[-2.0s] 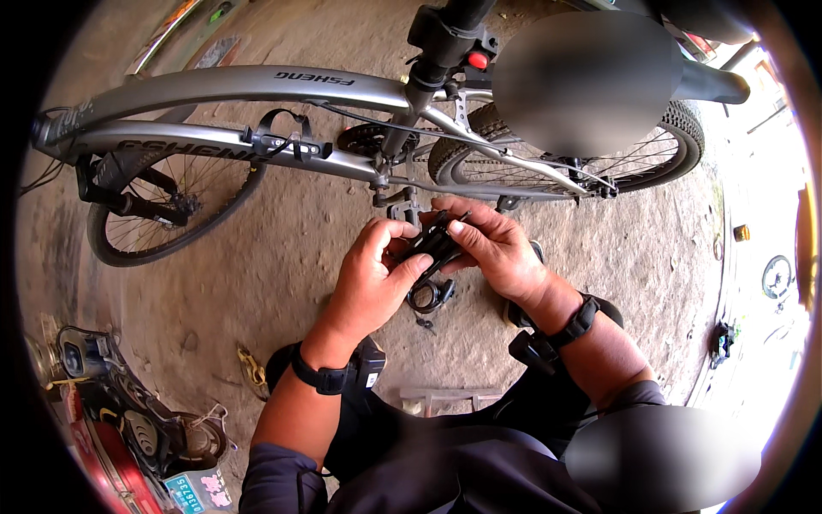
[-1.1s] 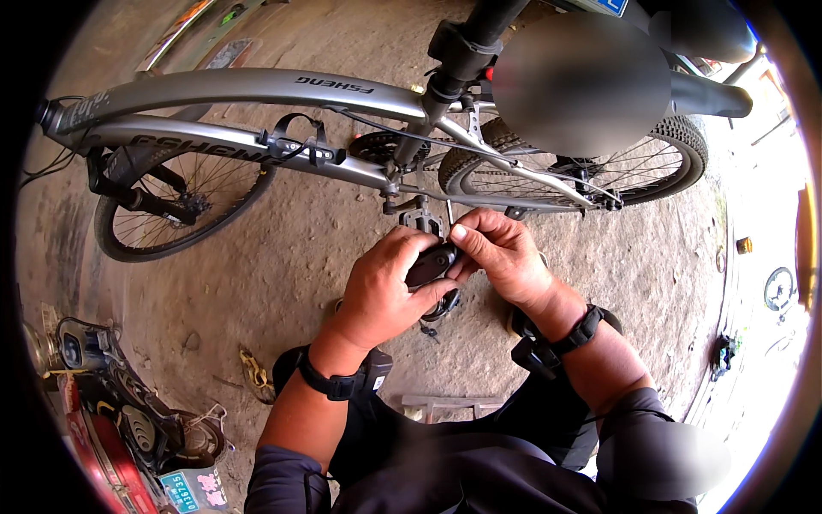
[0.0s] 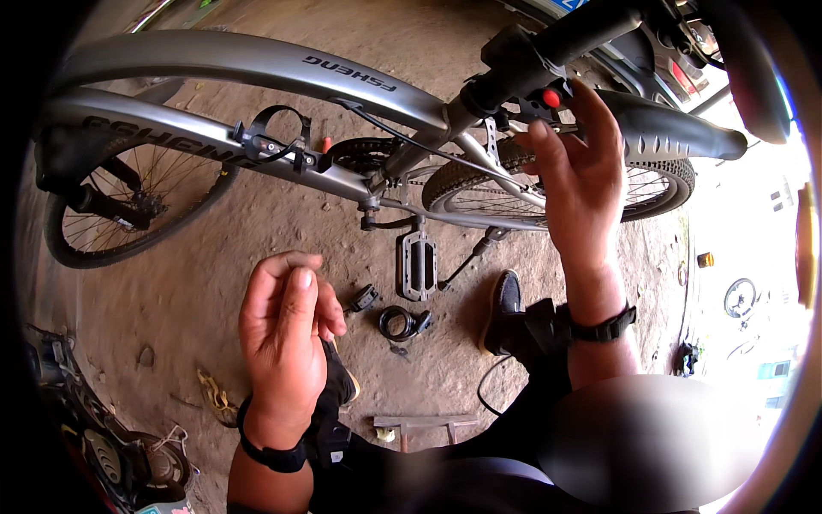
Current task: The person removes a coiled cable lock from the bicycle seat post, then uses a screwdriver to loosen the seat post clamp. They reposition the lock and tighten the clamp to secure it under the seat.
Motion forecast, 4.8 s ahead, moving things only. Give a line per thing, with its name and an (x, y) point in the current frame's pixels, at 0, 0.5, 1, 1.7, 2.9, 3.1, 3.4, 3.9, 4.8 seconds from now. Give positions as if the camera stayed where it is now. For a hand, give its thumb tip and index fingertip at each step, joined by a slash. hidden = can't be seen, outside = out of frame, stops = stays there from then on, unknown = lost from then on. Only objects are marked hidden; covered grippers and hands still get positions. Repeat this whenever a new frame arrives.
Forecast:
left hand: (301, 272)/(314, 261) (287, 282)/(303, 274) (535, 90)/(515, 29) (528, 65)/(525, 28) (466, 41)/(483, 15) (454, 56)/(471, 33) (455, 66)/(471, 55) (458, 99)/(497, 65) (475, 122)/(507, 64)
right hand: (535, 121)/(565, 89) (583, 87)/(543, 80) (573, 84)/(526, 84) (580, 80)/(528, 80) (588, 85)/(539, 85) stops

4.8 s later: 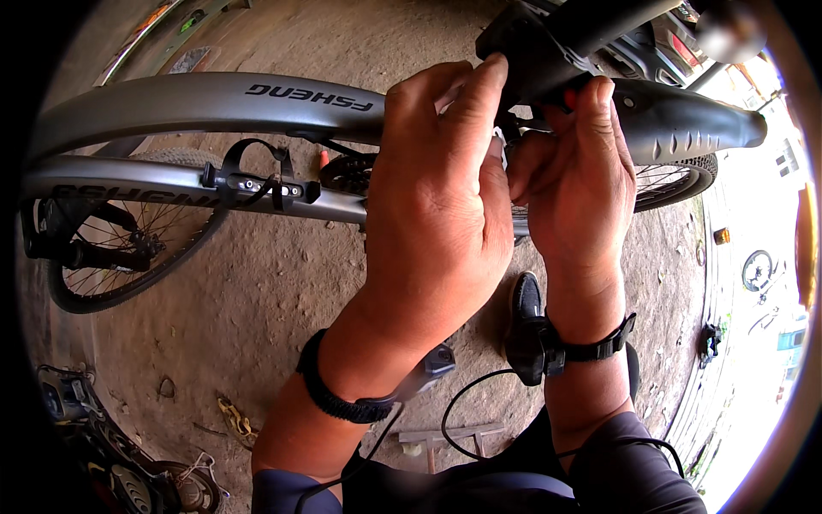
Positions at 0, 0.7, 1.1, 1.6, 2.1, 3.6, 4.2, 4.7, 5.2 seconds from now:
green and yellow screwdriver: hidden hidden hidden (567, 433) (567, 433) (560, 430) (622, 401) (616, 417) (328, 369)
left hand: (477, 139)/(510, 61) (487, 138)/(485, 76) (289, 275)/(290, 221) (339, 393)/(337, 359) (449, 412)/(447, 389) (469, 446)/(454, 426) (480, 443)/(469, 421) (582, 477)/(574, 422) (348, 429)/(348, 401)
right hand: (610, 81)/(549, 87) (602, 78)/(541, 85) (642, 130)/(583, 100) (698, 335)/(685, 328) (569, 440)/(562, 439) (531, 424)/(526, 424) (616, 406)/(616, 404) (607, 466)/(614, 458) (526, 166)/(566, 93)

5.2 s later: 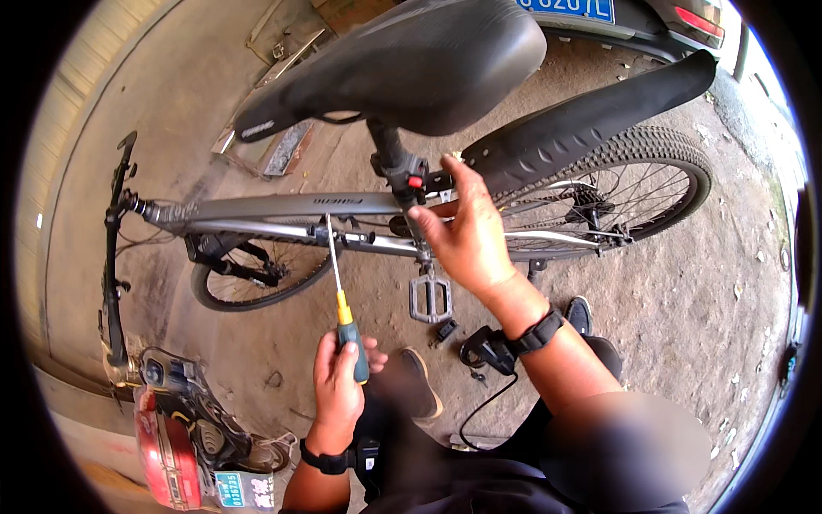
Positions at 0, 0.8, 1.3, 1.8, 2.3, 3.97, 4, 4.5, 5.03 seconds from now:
green and yellow screwdriver: (344, 311) (339, 290) (340, 294) (342, 299) (337, 299) (348, 273) stops
left hand: (347, 343)/(355, 334) (345, 324)/(348, 314) (347, 321)/(349, 310) (346, 325)/(346, 313) (343, 332)/(341, 318) (351, 315)/(330, 290) (351, 315)/(331, 290) stops
right hand: (417, 215)/(446, 163) (406, 203)/(418, 175) (399, 207)/(410, 184) (397, 210)/(410, 182) (400, 201)/(415, 177) (413, 191)/(422, 168) (414, 191)/(423, 169) stops

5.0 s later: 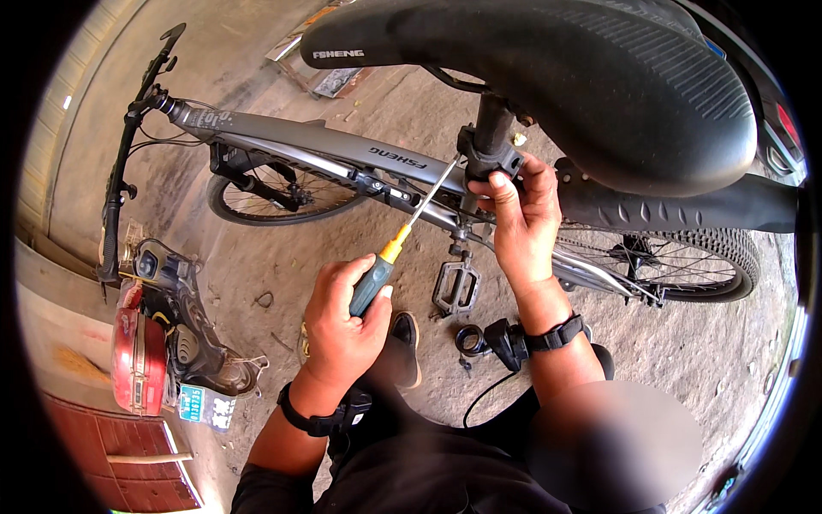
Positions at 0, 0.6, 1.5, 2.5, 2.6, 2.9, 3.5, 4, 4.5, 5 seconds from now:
green and yellow screwdriver: (393, 249) (406, 254) (411, 257) (422, 261) (420, 261) stops
left hand: (383, 290)/(371, 259) (398, 299)/(384, 260) (384, 286)/(395, 272) (378, 305)/(412, 300) (382, 310)/(408, 298) (366, 297)/(395, 290) (359, 295)/(400, 291) (377, 312)/(401, 293) (369, 306)/(393, 294) (381, 313)/(395, 301)
right hand: (496, 176)/(509, 158) (496, 174)/(510, 156) (497, 190)/(523, 163) (427, 269)/(410, 255) (426, 269)/(410, 256) (420, 274)/(399, 254) (415, 283)/(404, 268) (409, 282)/(396, 255) (409, 287)/(396, 260) (409, 288)/(399, 264)

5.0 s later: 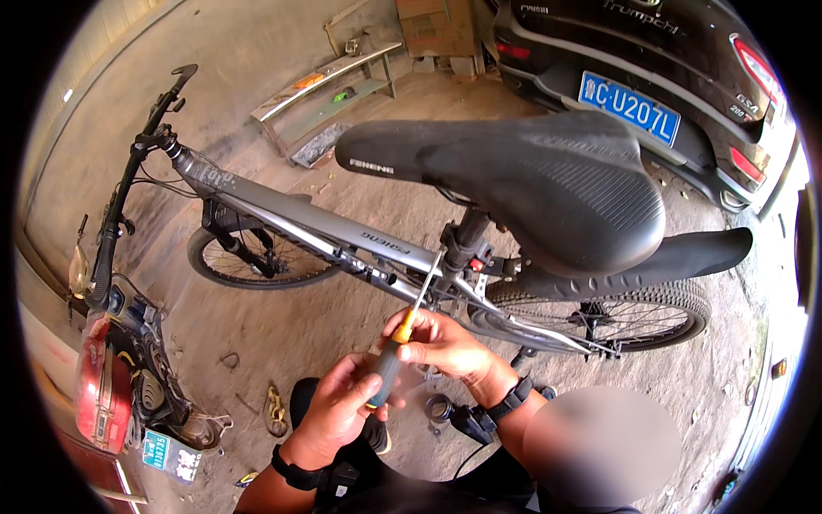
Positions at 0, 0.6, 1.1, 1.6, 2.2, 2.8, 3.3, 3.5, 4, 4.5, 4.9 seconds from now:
left hand: (373, 375)/(383, 366) (360, 363)/(387, 360) (367, 363)/(401, 369) (367, 370)/(389, 366) (382, 373)/(386, 361) (377, 368)/(364, 349) (365, 364)/(377, 350) (360, 365)/(374, 345) (372, 377)/(378, 348) (375, 380)/(382, 348) (367, 373)/(390, 355)
right hand: (398, 354)/(388, 334) (403, 347)/(390, 333) (406, 348)/(388, 333) (401, 341)/(384, 334) (404, 335)/(385, 331) (407, 324)/(385, 312) (402, 331)/(388, 320) (398, 336)/(385, 322) (400, 338)/(387, 326) stops

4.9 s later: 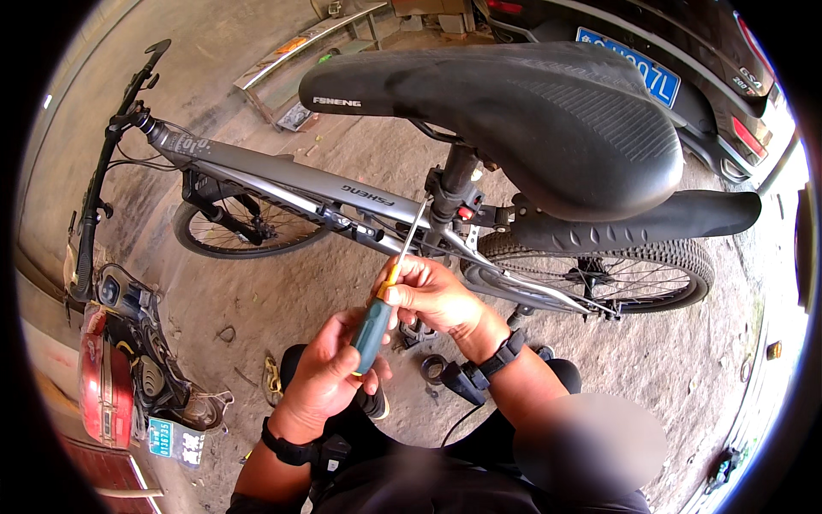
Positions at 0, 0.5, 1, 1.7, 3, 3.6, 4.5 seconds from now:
green and yellow screwdriver: (385, 289) (383, 290) (368, 291) (372, 284) (380, 287) stops
left hand: (350, 338)/(374, 318) (354, 342)/(373, 316) (347, 342)/(356, 318) (358, 344)/(340, 307) (371, 344)/(368, 318) (370, 348)/(352, 304) (341, 336)/(360, 343)
right hand: (386, 294)/(375, 289) (384, 293)/(374, 287) (370, 290)/(354, 280) (378, 284)/(357, 268) (395, 266)/(372, 261) (397, 276)/(370, 264) (382, 310)/(362, 286)

